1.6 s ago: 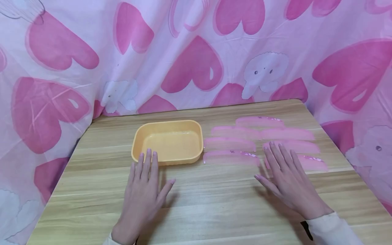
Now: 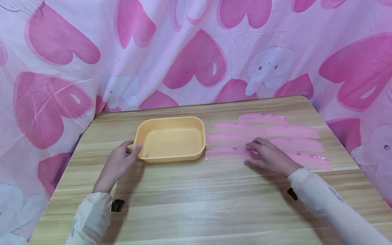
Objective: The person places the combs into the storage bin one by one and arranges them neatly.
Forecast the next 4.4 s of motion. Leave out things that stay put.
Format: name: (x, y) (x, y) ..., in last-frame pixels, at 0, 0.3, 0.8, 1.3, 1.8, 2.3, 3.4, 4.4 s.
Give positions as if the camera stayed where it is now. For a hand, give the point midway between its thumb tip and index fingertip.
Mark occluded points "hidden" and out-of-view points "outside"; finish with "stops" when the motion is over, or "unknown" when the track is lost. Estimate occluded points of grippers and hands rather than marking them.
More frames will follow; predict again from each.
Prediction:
pink comb with flower print: (233, 153) (233, 153) (233, 153) (233, 154) (239, 151) (223, 132) (167, 137) (170, 145)
right hand: (247, 155) (247, 157) (247, 159) (248, 162) (256, 157) (240, 137) (185, 139) (184, 146)

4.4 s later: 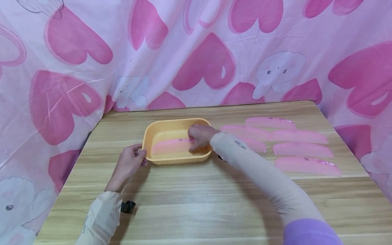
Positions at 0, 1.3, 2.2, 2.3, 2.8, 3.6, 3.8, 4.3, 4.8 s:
pink comb with flower print: (178, 146) (187, 149) stops
pink plastic comb: (248, 145) (248, 145) (241, 143) (241, 143) (242, 143) (241, 143) (242, 144) (243, 133) (232, 124)
right hand: (191, 148) (233, 128) (252, 143) (252, 145) (252, 146) (253, 148) (254, 148) (258, 139) (246, 130)

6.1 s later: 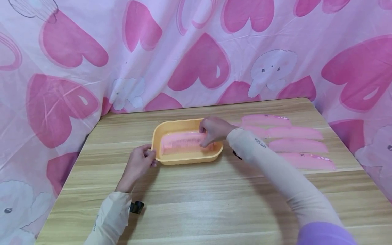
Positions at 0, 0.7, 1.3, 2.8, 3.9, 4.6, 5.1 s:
yellow plastic storage bin: (187, 142) (187, 142) (187, 141) (188, 142) (188, 141) (190, 141) (197, 140)
pink plastic comb: (251, 130) (251, 130) (251, 130) (242, 128) (242, 129) (244, 120) (237, 114)
left hand: (154, 149) (154, 149) (154, 149) (155, 149) (155, 149) (157, 149) (164, 148)
right hand: (202, 141) (202, 147) (200, 139) (249, 128) (252, 135) (255, 126) (250, 121)

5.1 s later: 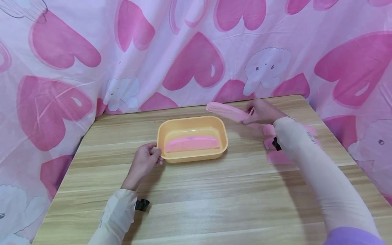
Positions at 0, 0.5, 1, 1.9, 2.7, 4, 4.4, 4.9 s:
yellow plastic storage bin: (192, 140) (199, 139) (203, 138) stops
pink plastic comb: (231, 112) (213, 116) (202, 128) (201, 141) stops
pink comb with flower print: (280, 158) (280, 158) (280, 158) (280, 158) (280, 158) (296, 157) (296, 158) (292, 158)
left hand: (160, 148) (166, 146) (171, 146) stops
right hand: (245, 119) (228, 121) (217, 132) (214, 143) (233, 131) (307, 159) (306, 162) (304, 163)

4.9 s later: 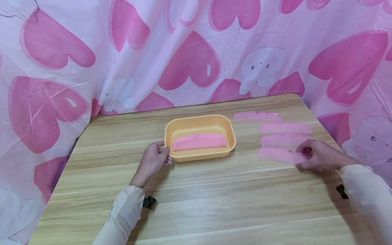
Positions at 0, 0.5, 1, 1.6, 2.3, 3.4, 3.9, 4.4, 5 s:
pink comb with flower print: (287, 156) (277, 142) (256, 125) (217, 120) (199, 135) (199, 140) stops
right hand: (299, 161) (290, 147) (268, 131) (232, 125) (210, 135) (209, 139) (225, 130) (259, 127) (289, 134)

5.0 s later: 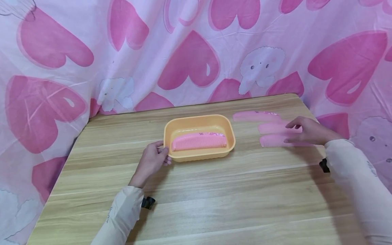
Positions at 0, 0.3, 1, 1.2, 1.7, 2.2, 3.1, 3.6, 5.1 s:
pink plastic comb: (285, 140) (286, 140) (285, 140) (285, 142) (284, 145) (280, 144) (250, 121) (220, 118) (199, 139)
right hand: (288, 134) (293, 139) (294, 143) (294, 144) (293, 149) (289, 149) (260, 126) (232, 122) (208, 138)

